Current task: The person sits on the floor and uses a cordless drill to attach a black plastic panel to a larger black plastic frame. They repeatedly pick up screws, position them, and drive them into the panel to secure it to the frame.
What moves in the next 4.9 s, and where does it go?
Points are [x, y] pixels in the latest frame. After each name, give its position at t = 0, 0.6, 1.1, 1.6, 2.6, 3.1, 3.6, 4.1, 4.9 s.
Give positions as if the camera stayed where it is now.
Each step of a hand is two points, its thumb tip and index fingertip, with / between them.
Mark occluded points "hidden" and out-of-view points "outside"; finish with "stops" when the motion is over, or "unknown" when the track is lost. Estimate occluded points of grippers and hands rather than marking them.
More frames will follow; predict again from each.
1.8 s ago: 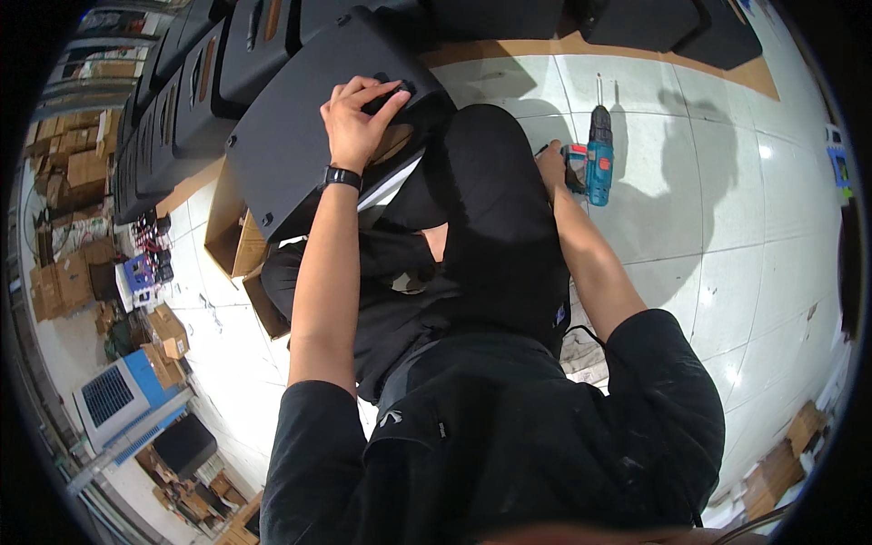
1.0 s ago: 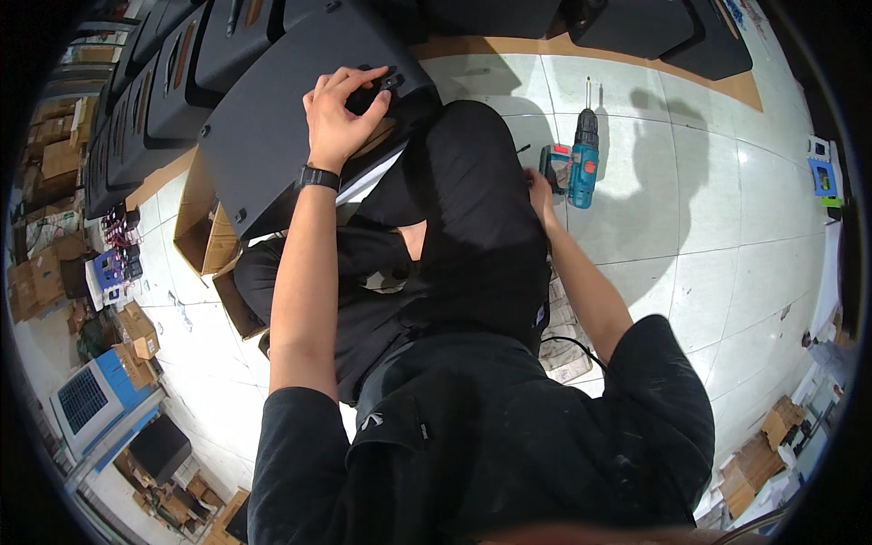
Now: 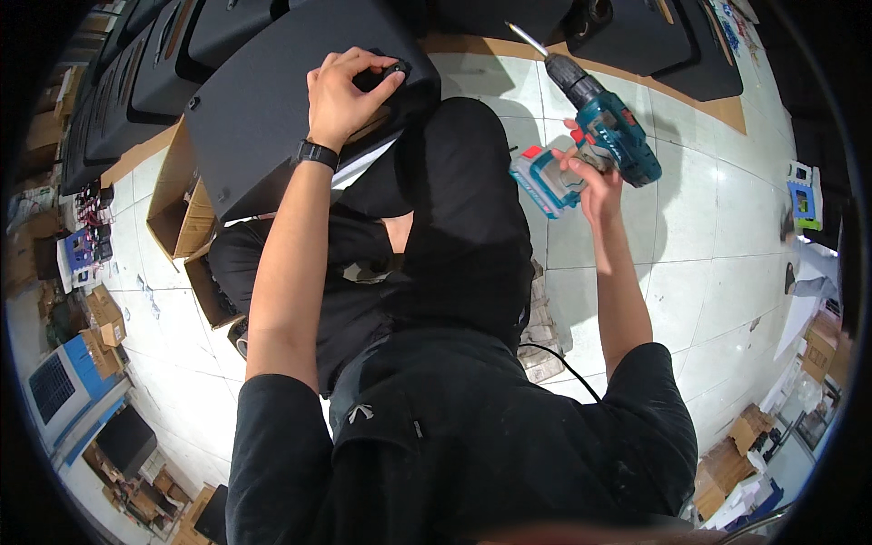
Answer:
teal cordless drill: [599, 134] [561, 100] [546, 62] [532, 24] [588, 8] [593, 28] [580, 37] [558, 38] [545, 30]
right hand: [567, 157]/[575, 129] [529, 132]/[527, 113] [517, 97]/[521, 93] [496, 70]/[505, 59] [441, 3]/outside outside [428, 3]/[448, 8] [408, 19]/[436, 37] [403, 45]/[437, 54]

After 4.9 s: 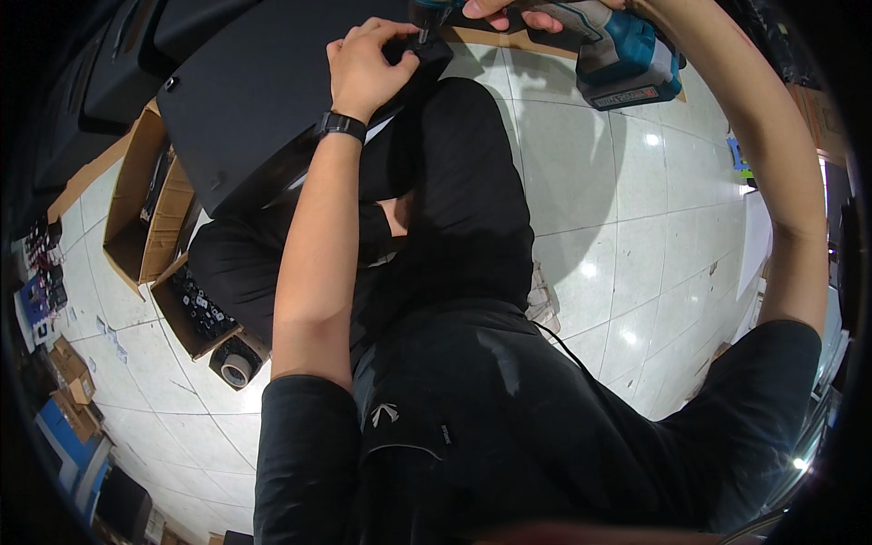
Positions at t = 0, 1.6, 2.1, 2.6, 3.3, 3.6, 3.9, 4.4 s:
teal cordless drill: [589, 22] [615, 62] [615, 62] [623, 74] [617, 73] [588, 35] [563, 11] [543, 13]
small square black rubber foot: [416, 45] [434, 40] [434, 40] [434, 40] [417, 44] [421, 45] [426, 43] hidden
right hand: [469, 16]/[498, 28] outside outside/[501, 0] outside/[508, 12] outside/[505, 10] [488, 2]/[494, 16] outside/[506, 10] [501, 11]/[502, 25]

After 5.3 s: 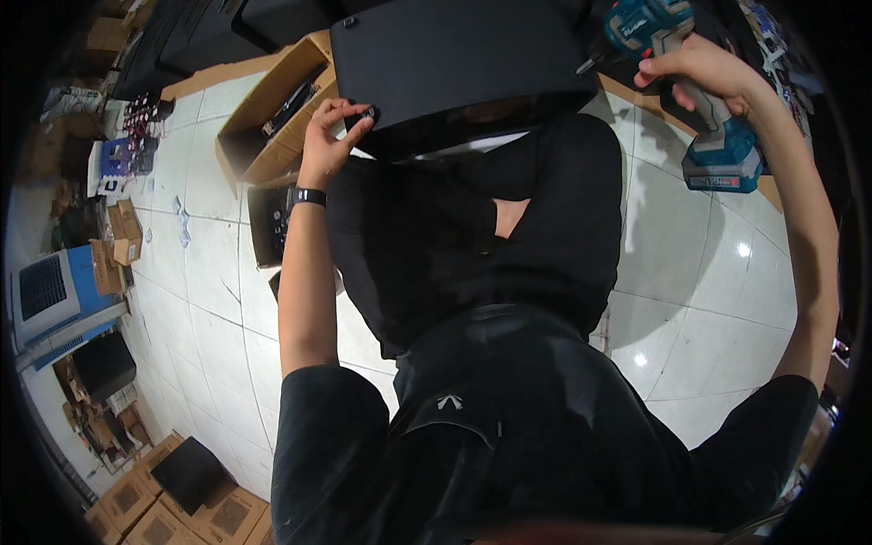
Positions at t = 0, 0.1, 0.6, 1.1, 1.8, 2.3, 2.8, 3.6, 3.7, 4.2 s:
teal cordless drill: [677, 68] [692, 69] [765, 175] [685, 212] [679, 224] stops
small square black rubber foot: hidden hidden [562, 74] [550, 74] [556, 72] [556, 72] [557, 75] [549, 80] [542, 70] [511, 39]
left hand: [371, 124]/[366, 109] [367, 125]/[362, 111] [413, 107]/[411, 87] [551, 80]/[543, 65] [559, 79]/[550, 68] [553, 78]/[552, 62] [555, 82]/[552, 65] [557, 85]/[543, 72] [556, 79]/[544, 67] [519, 50]/[513, 39]
right hand: [643, 69]/[648, 78] [649, 68]/[648, 71] [724, 160]/[727, 143] [658, 207]/[664, 202] [650, 221]/[662, 217] [601, 241]/[618, 245] [605, 224]/[608, 218] [605, 247]/[615, 248] [619, 239]/[640, 250] [616, 240]/[631, 247]

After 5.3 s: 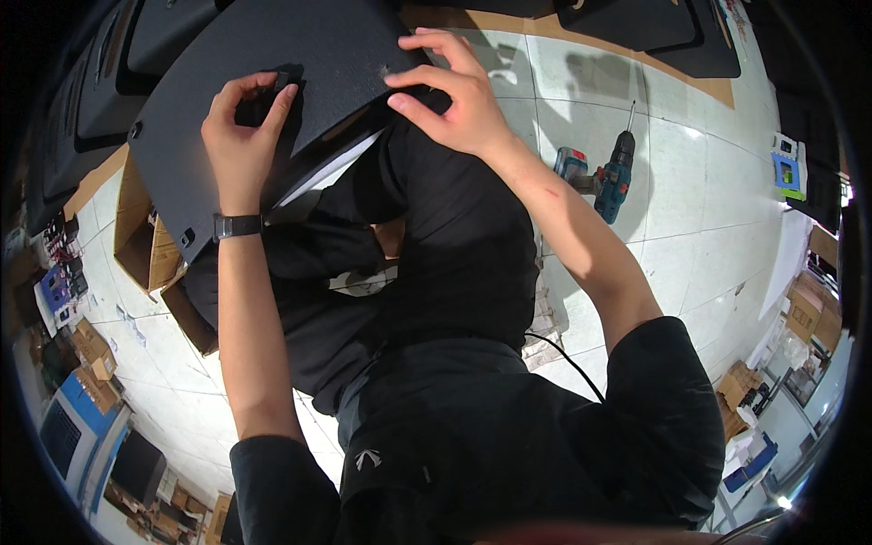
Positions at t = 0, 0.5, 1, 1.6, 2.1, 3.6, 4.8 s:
left hand: [291, 90]/[273, 80] [294, 90]/[275, 81] [295, 92]/[277, 81] [295, 89]/[277, 80] [290, 87]/[278, 69] [379, 110]/[372, 93] [376, 117]/[382, 73]
right hand: [394, 96]/[394, 74] [393, 96]/[390, 73] [394, 98]/[396, 69] [394, 97]/[393, 69] [495, 143]/[501, 132] [516, 152]/[519, 145] [565, 190]/[589, 185]

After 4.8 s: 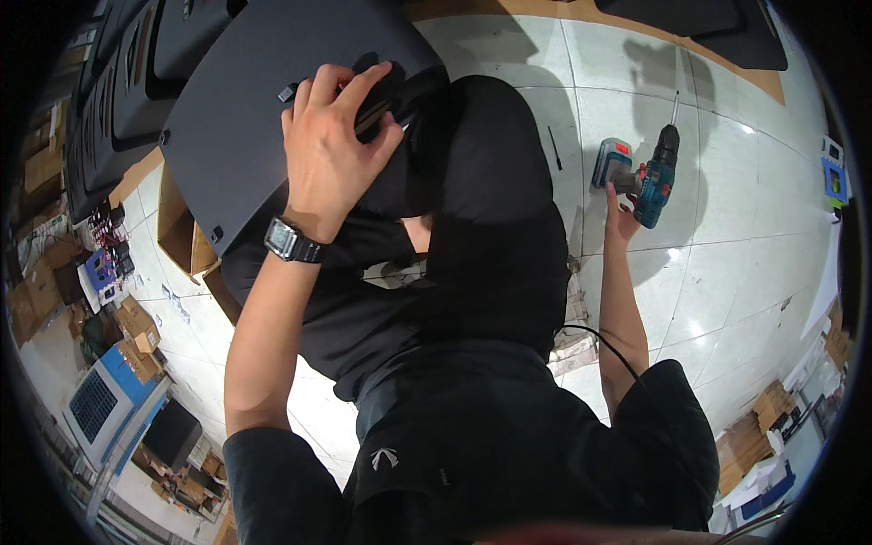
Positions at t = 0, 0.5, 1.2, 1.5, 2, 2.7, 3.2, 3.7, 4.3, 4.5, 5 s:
teal cordless drill: [649, 181] [675, 192] [672, 191] [667, 196] [672, 243] [649, 216] [634, 242] [627, 248] [639, 225] [638, 232] [647, 224]
small square black rubber foot: [287, 94] [292, 93] [293, 88] [293, 86] [303, 84] [296, 101] [243, 191] [243, 282] [243, 296] [247, 286] [254, 264]
left hand: [387, 117]/[388, 72] [304, 101]/[296, 81] [363, 68]/[347, 46] [292, 110]/[283, 68] [306, 94]/[296, 80] [300, 116]/[275, 84] [226, 209]/[241, 161] [281, 276]/[203, 241] [279, 281]/[196, 266] [283, 277]/[199, 258] [290, 261]/[202, 235]
right hand: [609, 187]/[634, 182] [625, 162]/[628, 161] [626, 162]/[636, 154] [625, 166]/[639, 155] [620, 176]/[633, 156] [619, 172]/[632, 162] [613, 177]/[637, 167] [620, 162]/[639, 152] [629, 157]/[627, 152] [631, 155]/[624, 156] [635, 154]/[630, 150]

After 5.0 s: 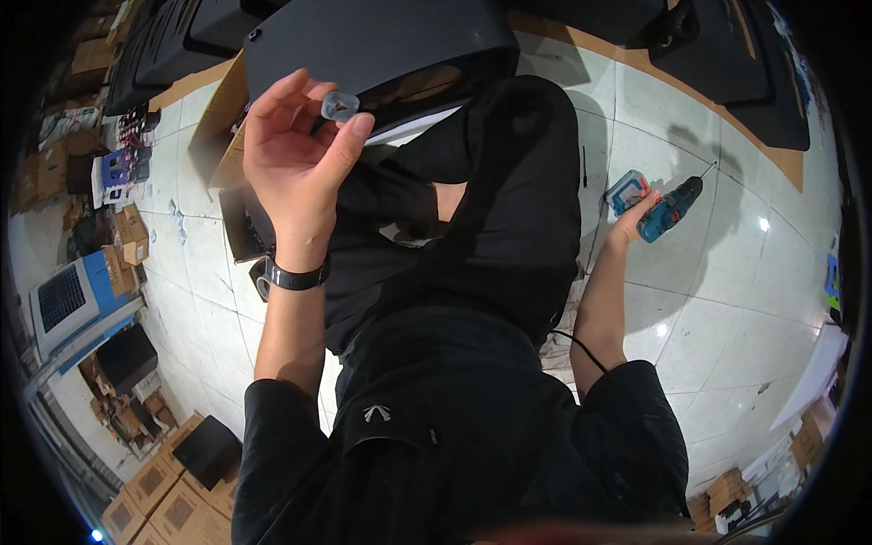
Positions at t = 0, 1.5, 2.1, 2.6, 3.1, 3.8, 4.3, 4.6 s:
teal cordless drill: [659, 210] [676, 215] [672, 212] [682, 236] [583, 224] [528, 235] [495, 268] [483, 274]
small square black rubber foot: [339, 106] [377, 112] [332, 102] [327, 120] [261, 160] [275, 148] [272, 157] [274, 161]
left hand: [365, 124]/[303, 72] [390, 135]/[346, 90] [308, 115]/[335, 85] [311, 139]/[308, 95] [267, 179]/[230, 138] [250, 168]/[277, 140] [254, 176]/[279, 148] [257, 177]/[274, 146]
right hand: [654, 191]/[650, 189] [670, 201]/[655, 198] [659, 195]/[664, 198] [656, 231]/[709, 197] [537, 244]/[571, 176] [477, 256]/[492, 218] [470, 270]/[484, 230] [463, 267]/[460, 226]

